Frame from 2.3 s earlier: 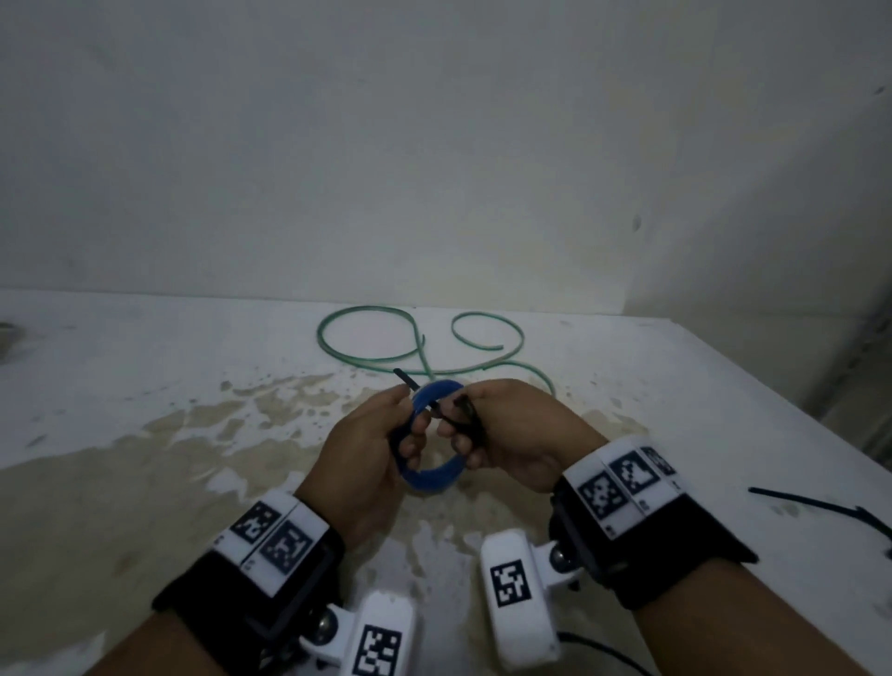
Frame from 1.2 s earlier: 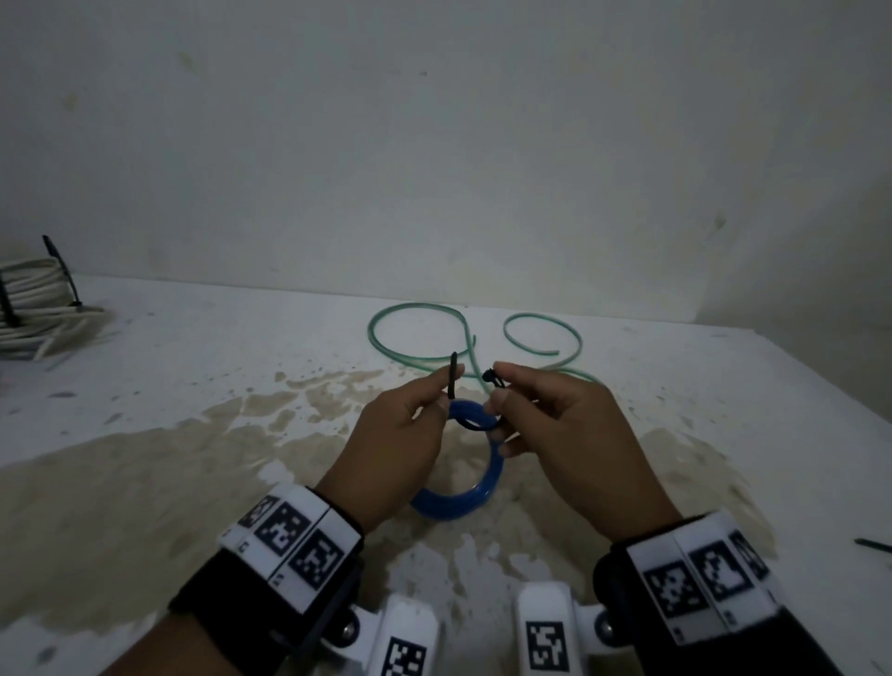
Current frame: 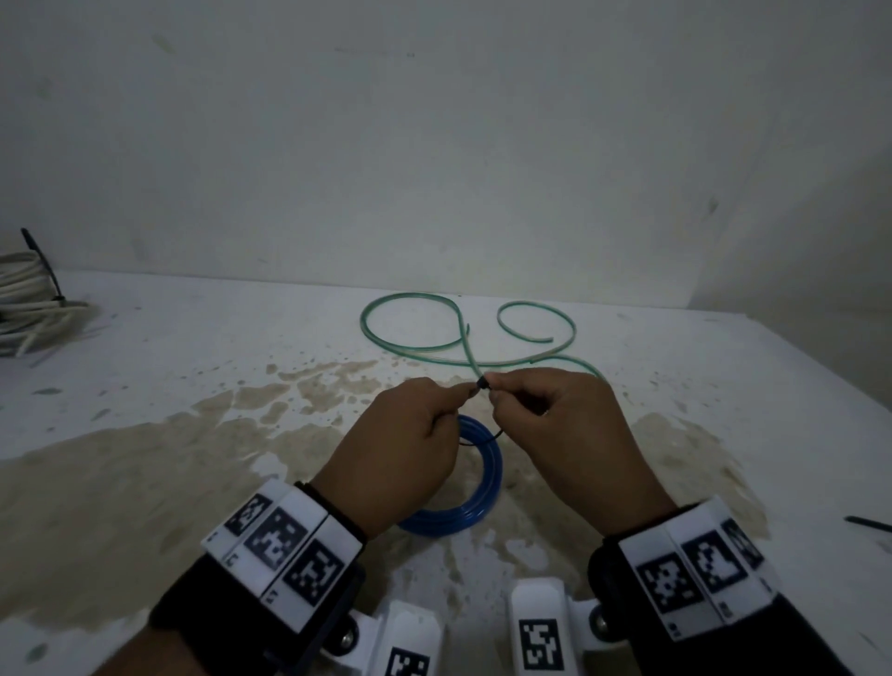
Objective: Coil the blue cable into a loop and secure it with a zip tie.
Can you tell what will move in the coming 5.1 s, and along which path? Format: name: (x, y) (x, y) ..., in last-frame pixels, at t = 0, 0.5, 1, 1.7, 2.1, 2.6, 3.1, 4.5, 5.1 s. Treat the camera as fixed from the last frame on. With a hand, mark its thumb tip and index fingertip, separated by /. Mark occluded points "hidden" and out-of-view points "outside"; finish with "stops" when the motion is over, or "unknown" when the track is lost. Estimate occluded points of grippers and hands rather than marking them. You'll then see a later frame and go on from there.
blue cable coil: (452, 478) (454, 464) (456, 471) (467, 474) (469, 477) (474, 467) (468, 471) (491, 480) (494, 485)
black zip tie: (484, 429) (477, 395) (477, 401) (497, 390) (505, 389) (502, 378) (496, 382) (510, 373) (510, 388)
left hand: (446, 394)/(483, 365) (443, 384)/(465, 387) (449, 389)/(472, 384) (465, 403)/(484, 413) (471, 406)/(482, 431) (476, 372)/(492, 379) (484, 393)/(493, 400) (471, 399)/(483, 409) (490, 399)/(498, 406)
right hand: (496, 392)/(478, 375) (498, 372)/(490, 367) (491, 386)/(483, 382) (480, 391)/(475, 399) (481, 393)/(469, 404) (493, 377)/(482, 378) (498, 373)/(482, 379) (493, 384)/(486, 381) (490, 388)/(486, 399)

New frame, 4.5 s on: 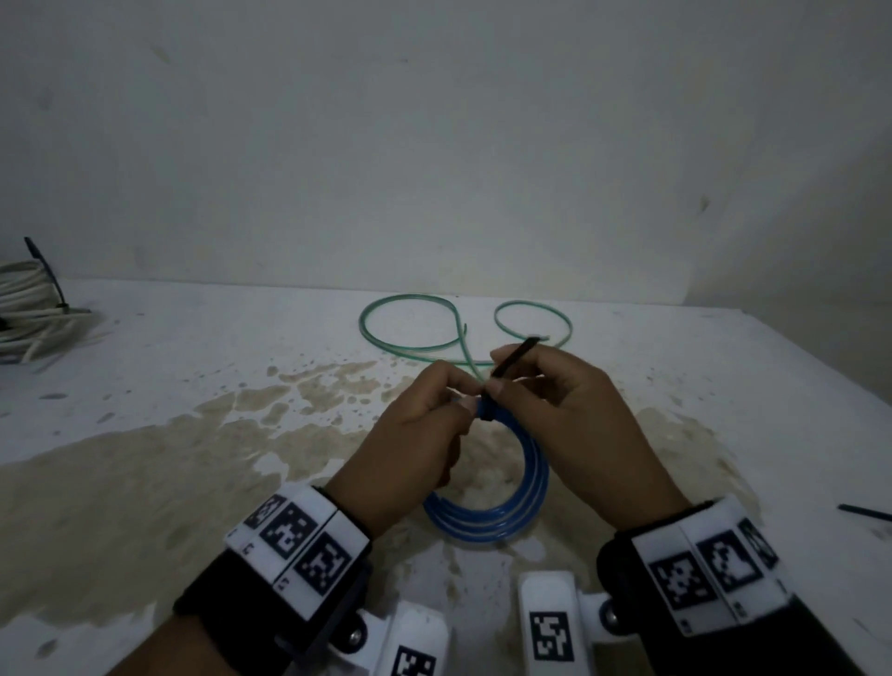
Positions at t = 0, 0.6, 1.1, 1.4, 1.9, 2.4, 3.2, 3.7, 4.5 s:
blue cable coil: (486, 473) (489, 478) (480, 452) (450, 454) (253, 468) outside outside outside outside
black zip tie: (503, 368) (504, 383) (482, 376) (441, 380) (170, 394) outside outside outside outside
left hand: (467, 395)/(479, 405) (485, 395)/(492, 401) (445, 375)/(466, 384) (400, 377)/(416, 391) (96, 405)/(112, 416) outside outside outside outside
right hand: (487, 380)/(480, 376) (484, 383)/(481, 394) (480, 378)/(479, 362) (431, 364)/(425, 375) (113, 382)/(103, 393) outside outside outside outside

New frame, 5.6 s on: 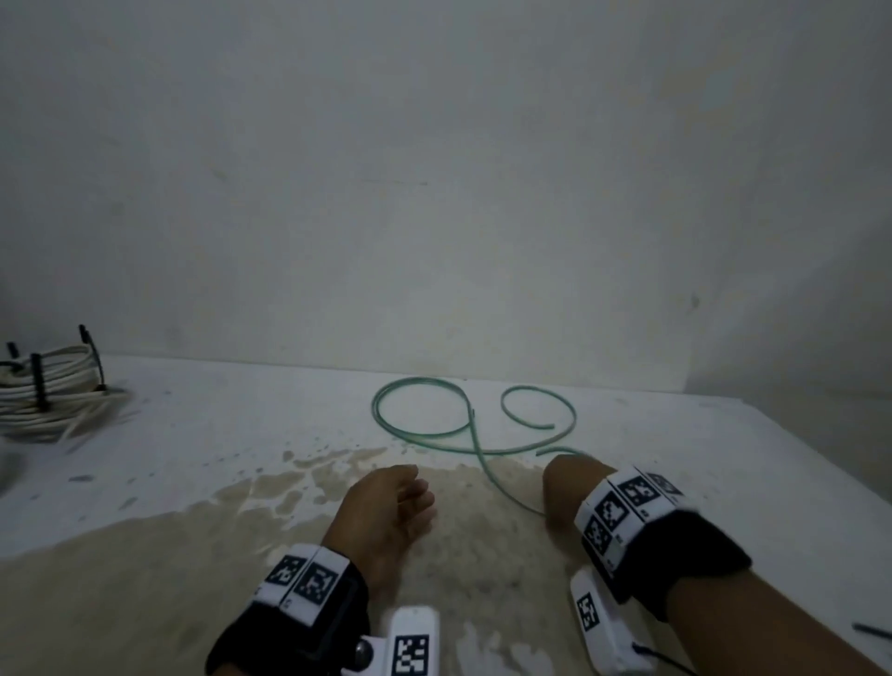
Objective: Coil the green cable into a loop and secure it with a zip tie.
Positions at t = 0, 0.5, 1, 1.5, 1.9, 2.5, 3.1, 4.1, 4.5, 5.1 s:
green cable: hidden (429, 417) (448, 460) (467, 481) (483, 489) (488, 496) (484, 493) (459, 458) (598, 352) (643, 302)
left hand: (417, 473)/(425, 478) (433, 432)/(454, 450) (394, 413)/(411, 416) (410, 422)/(436, 426) (459, 465)/(469, 465) (484, 478)/(489, 484) (485, 466)/(481, 481) (451, 396)/(436, 383) (541, 358)/(539, 372) (506, 438)/(537, 439)

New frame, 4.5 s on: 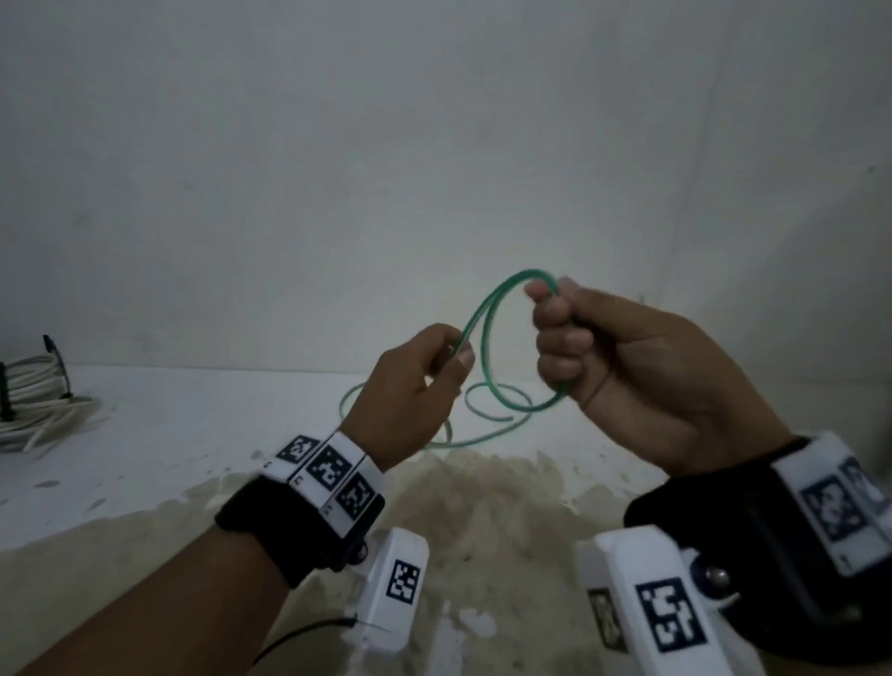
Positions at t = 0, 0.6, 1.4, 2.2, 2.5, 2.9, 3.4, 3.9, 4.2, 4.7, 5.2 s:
green cable: (519, 339) (561, 295) (519, 308) (477, 390) (465, 407) (472, 425) (448, 438) (435, 438) (430, 437) (462, 403) (458, 434)
left hand: (476, 347)/(475, 359) (451, 420)/(481, 421) (440, 445)/(477, 420) (450, 436)/(454, 455) (459, 436)/(470, 469) (470, 453)/(479, 476) (466, 419)/(466, 420) (454, 390)/(447, 399) (438, 372)/(422, 378) (429, 346)/(456, 356) (425, 379)/(448, 409)
right hand: (562, 280)/(537, 283) (617, 255)/(586, 237) (543, 262)/(524, 252) (512, 338)/(498, 343) (486, 365)/(473, 370) (484, 379)/(470, 380) (446, 414)/(419, 406) (441, 414)/(416, 419) (442, 413)/(416, 430) (493, 355)/(458, 366) (482, 375)/(462, 358)

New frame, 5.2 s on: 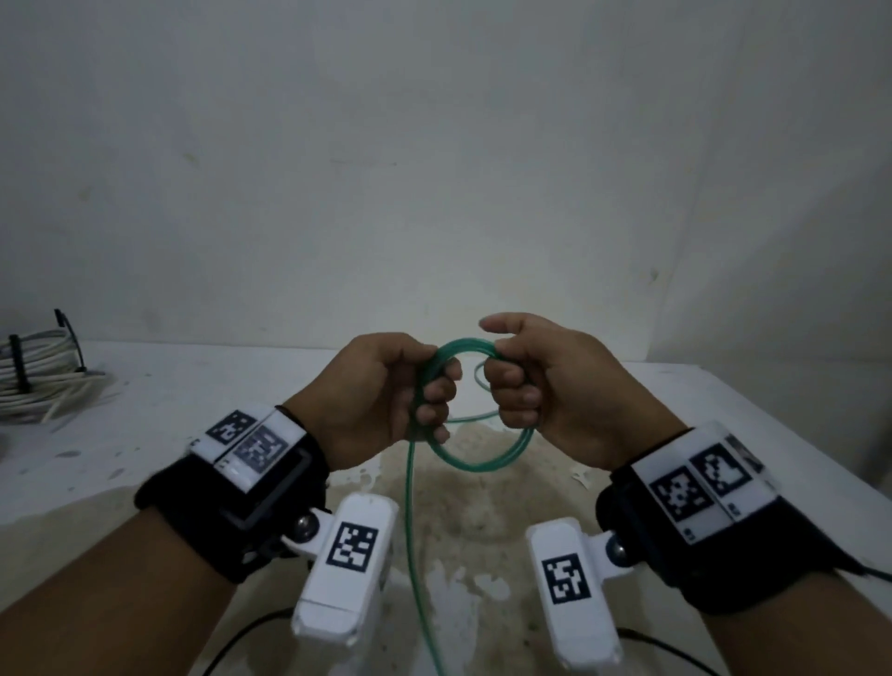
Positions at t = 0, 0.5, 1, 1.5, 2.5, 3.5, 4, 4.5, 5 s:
green cable: (474, 404) (438, 373) (425, 388) (421, 430) (415, 463) (457, 470) (580, 483) (578, 510) (540, 480)
black zip tie: hidden hidden hidden hidden hidden hidden hidden outside (748, 414)
left hand: (440, 349)/(464, 379) (400, 312)/(415, 340) (376, 338)/(397, 361) (373, 383)/(402, 403) (393, 405)/(418, 438) (422, 418)/(443, 448) (538, 430)/(554, 443) (534, 455)/(552, 456) (501, 436)/(518, 439)
right hand: (498, 346)/(478, 329) (496, 352)/(492, 365) (494, 435)/(483, 433) (474, 407)/(528, 331) (452, 429)/(433, 420) (482, 409)/(466, 414) (715, 447)/(718, 465) outside (748, 447)/(761, 455)

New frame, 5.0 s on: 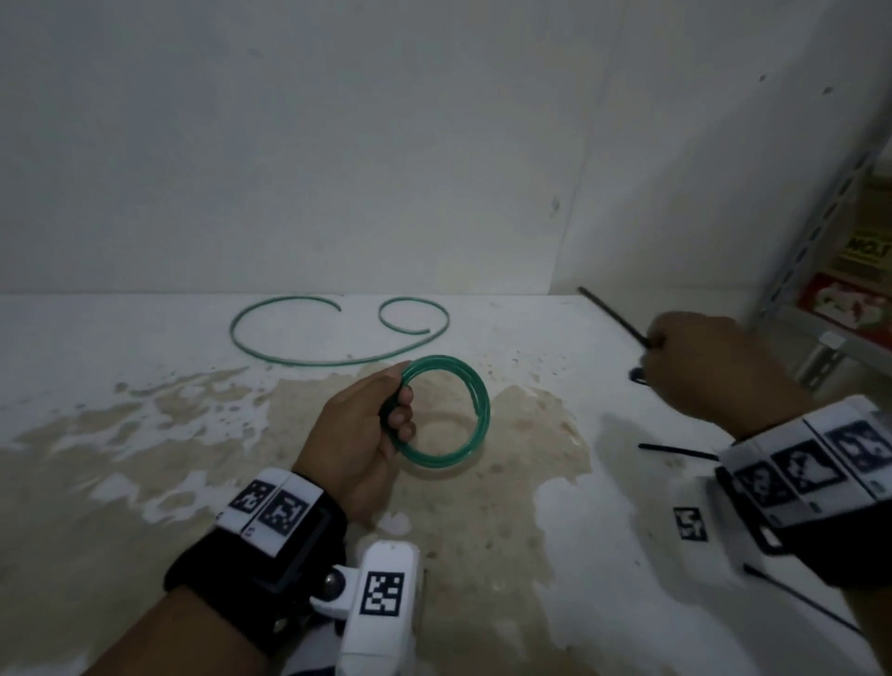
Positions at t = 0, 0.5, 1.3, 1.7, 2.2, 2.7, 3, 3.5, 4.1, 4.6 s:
green cable: (438, 411) (387, 388) (380, 410) (381, 431) (373, 427) (376, 442) (378, 449) (378, 451) (388, 454) (395, 450)
black zip tie: (630, 329) (396, 377) (347, 348) (359, 357) (366, 381) (388, 388) (389, 384) (389, 387) (409, 397) (414, 386)
left hand: (396, 371)/(413, 371) (349, 347)/(373, 342) (361, 356)/(376, 366) (364, 362)/(377, 367) (356, 353)/(355, 329) (365, 366)/(380, 360) (374, 371)/(388, 376) (375, 371)/(383, 390) (395, 377)/(397, 408) (394, 368)/(405, 391)
right hand: (629, 359)/(639, 366) (407, 386)/(398, 407) (370, 384)/(356, 390) (373, 392)/(361, 403) (384, 377)/(380, 376) (404, 356)/(393, 331) (404, 357)/(389, 338) (402, 368)/(384, 349) (401, 359)/(400, 367) (408, 350)/(409, 362)

